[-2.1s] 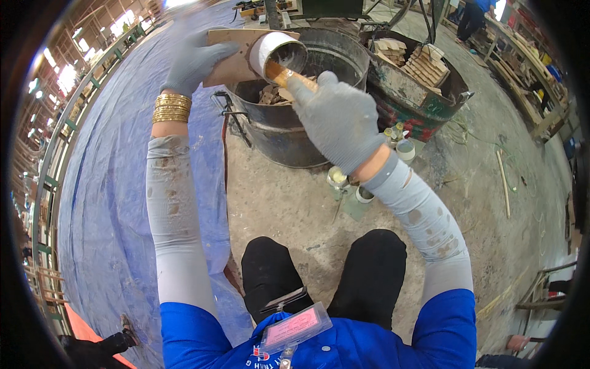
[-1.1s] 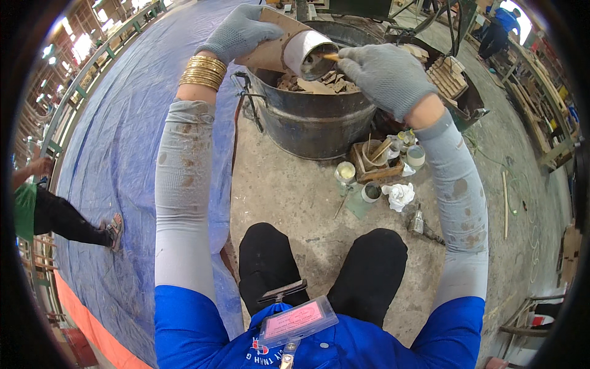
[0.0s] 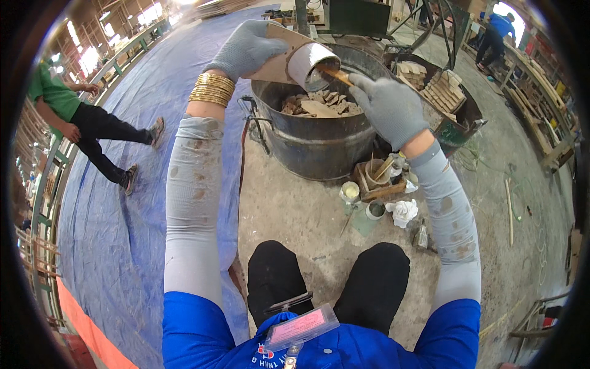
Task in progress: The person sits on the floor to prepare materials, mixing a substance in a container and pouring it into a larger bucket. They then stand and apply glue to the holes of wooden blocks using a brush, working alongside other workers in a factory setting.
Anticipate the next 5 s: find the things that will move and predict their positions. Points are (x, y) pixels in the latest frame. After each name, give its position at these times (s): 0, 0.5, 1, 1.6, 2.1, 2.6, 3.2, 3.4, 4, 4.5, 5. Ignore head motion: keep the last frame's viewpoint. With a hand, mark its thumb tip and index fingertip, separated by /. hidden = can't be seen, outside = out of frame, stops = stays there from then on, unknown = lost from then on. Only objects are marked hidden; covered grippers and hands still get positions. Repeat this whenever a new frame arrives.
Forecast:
wooden board with white cup: (290, 60) (295, 44) (316, 50) (327, 110) (312, 200) (331, 205) (332, 203) (333, 202) (332, 202) (319, 201) (327, 177)
flat wooden spatula: (339, 76) (347, 73) (354, 104) (369, 137) (369, 199) (354, 201) (357, 202) (352, 203) (357, 198) (361, 211) (353, 183)
left hand: (290, 47)/(286, 43) (294, 31)/(287, 24) (310, 36)/(302, 27) (309, 102)/(307, 97) (303, 192)/(302, 191) (324, 200)/(320, 202) (326, 198)/(323, 201) (326, 197)/(323, 201) (326, 197)/(324, 199) (311, 195)/(310, 195) (322, 169)/(320, 165)
right hand: (354, 90)/(354, 79) (369, 86)/(362, 80) (373, 106)/(358, 109) (385, 152)/(370, 155) (380, 200)/(374, 201) (361, 214)/(359, 206) (357, 208)/(359, 201) (353, 211)/(356, 200) (358, 214)/(360, 202) (373, 226)/(370, 218) (369, 189)/(365, 185)

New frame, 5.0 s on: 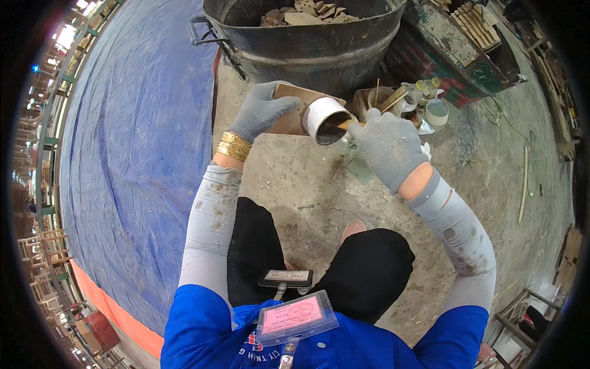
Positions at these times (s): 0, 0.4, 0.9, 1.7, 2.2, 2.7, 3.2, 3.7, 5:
wooden board with white cup: (307, 113) (301, 98) (311, 87) (307, 131) (300, 133) (292, 134) (311, 107) (447, 107) (444, 110)
flat wooden spatula: (346, 125) (349, 121) (351, 124) (361, 136) (350, 151) (360, 152) (362, 174) (402, 200) (375, 110)
left hand: (297, 101)/(297, 94) (281, 85)/(280, 77) (285, 74)/(285, 65) (285, 128)/(284, 124) (277, 134)/(274, 131) (264, 140)/(267, 135) (288, 129)/(293, 121) (428, 113)/(428, 109) (301, 161)/(303, 162)
right hand: (370, 136)/(364, 129) (379, 136)/(366, 121) (376, 142)/(369, 126) (370, 149)/(369, 137) (366, 169)/(362, 155) (369, 171)/(367, 156) (371, 195)/(371, 184) (406, 219)/(402, 215) (378, 94)/(383, 89)

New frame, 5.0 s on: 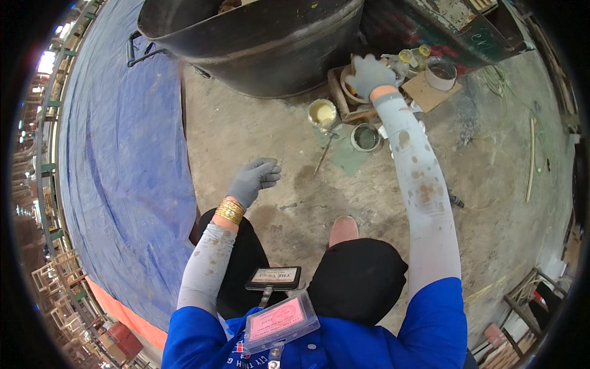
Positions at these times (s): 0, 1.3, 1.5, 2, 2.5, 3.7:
flat wooden spatula: (353, 90) (368, 93) stops
crumpled white rag: (383, 131) (383, 131) (404, 133) (434, 117) (406, 92) (390, 96)
left hand: (270, 162)/(275, 161) (317, 158)/(309, 151) (308, 157)/(300, 148) (249, 161)/(244, 154) (243, 174)/(238, 168) (252, 174)/(250, 169)
right hand: (353, 71)/(359, 65) (382, 159)/(394, 149) (395, 143)/(412, 133) (435, 116)/(439, 102) (409, 92)/(418, 84) (430, 184)/(444, 179)

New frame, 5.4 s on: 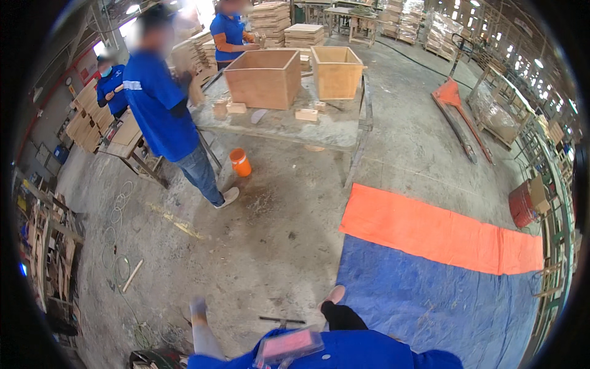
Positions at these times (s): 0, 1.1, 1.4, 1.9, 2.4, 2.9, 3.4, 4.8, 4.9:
left hand: (211, 295)/(210, 294) (436, 108)/(435, 107) (408, 85)/(406, 85) (374, 54)/(371, 55) (340, 49)/(336, 50) (307, 44)/(304, 46) (291, 53)/(292, 54) (289, 49)/(292, 50) (291, 48)/(293, 50)
right hand: (378, 339)/(379, 340) (445, 157)/(445, 160) (441, 108)/(441, 110) (398, 84)/(400, 87) (322, 45)/(322, 46) (306, 51)/(305, 53) (274, 52)/(272, 54) (265, 48)/(264, 51) (264, 48)/(262, 51)

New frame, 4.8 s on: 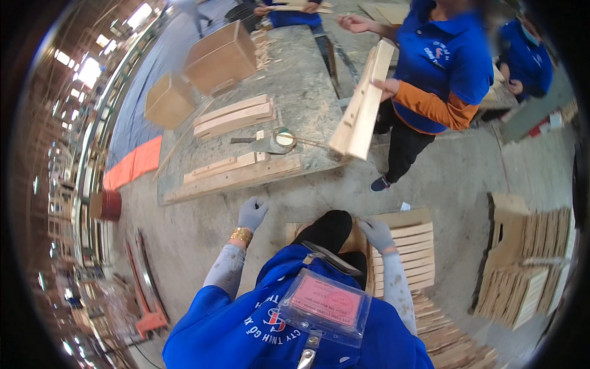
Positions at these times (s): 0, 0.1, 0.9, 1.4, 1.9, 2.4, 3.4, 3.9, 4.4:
thin glue stick: (313, 143) (313, 143) (314, 142) (282, 89) (250, 86) (251, 96) (233, 86) (199, 80) (194, 44)
bunch of curved wooden pieces: (233, 115) (233, 115) (233, 115) (233, 115) (229, 118) (228, 122) (215, 111) (209, 106) (208, 67)
left hand: (267, 205)/(261, 206) (265, 210)/(261, 211) (238, 156)/(234, 157) (244, 120)/(242, 121) (244, 116)/(250, 124) (240, 122)/(250, 127) (245, 105)/(229, 93) (230, 104)/(201, 108) (222, 73)/(197, 70)
right hand: (361, 224)/(362, 221) (349, 204)/(351, 198) (322, 144)/(319, 139) (291, 104)/(292, 109) (260, 97)/(261, 99) (257, 104)/(259, 107) (248, 97)/(243, 97) (215, 88)/(216, 88) (210, 52)/(210, 57)

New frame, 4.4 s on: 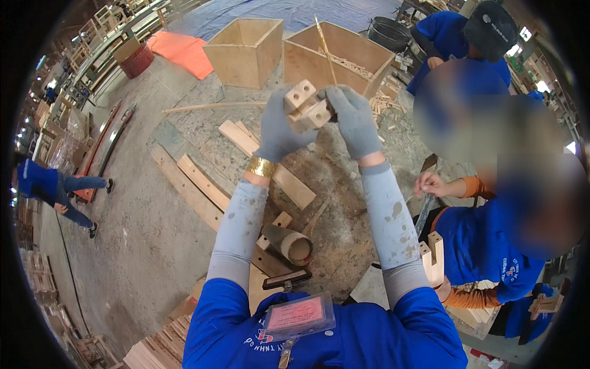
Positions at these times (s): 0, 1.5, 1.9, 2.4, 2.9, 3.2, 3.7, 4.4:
thin glue stick: (326, 54) (415, 62) (441, 106) (477, 298) (360, 278) (340, 265) (325, 251) (321, 248)
bunch of curved wooden pieces: (307, 109) (364, 144) (336, 154) (236, 358) (318, 348) (309, 359) (298, 363) (296, 360)
left hand: (316, 125)/(293, 89) (383, 142)/(374, 107) (333, 120)/(320, 98) outside (336, 341)/(300, 331) (328, 350)/(292, 337) (324, 350)/(287, 335) (320, 351)/(282, 334)
right hand: (332, 94)/(323, 96) (387, 84)/(375, 88) (444, 112)/(429, 107) (494, 291)/(482, 298) (358, 281)/(358, 266) (335, 267)/(333, 263) (323, 255)/(320, 248) (344, 242)/(336, 240)

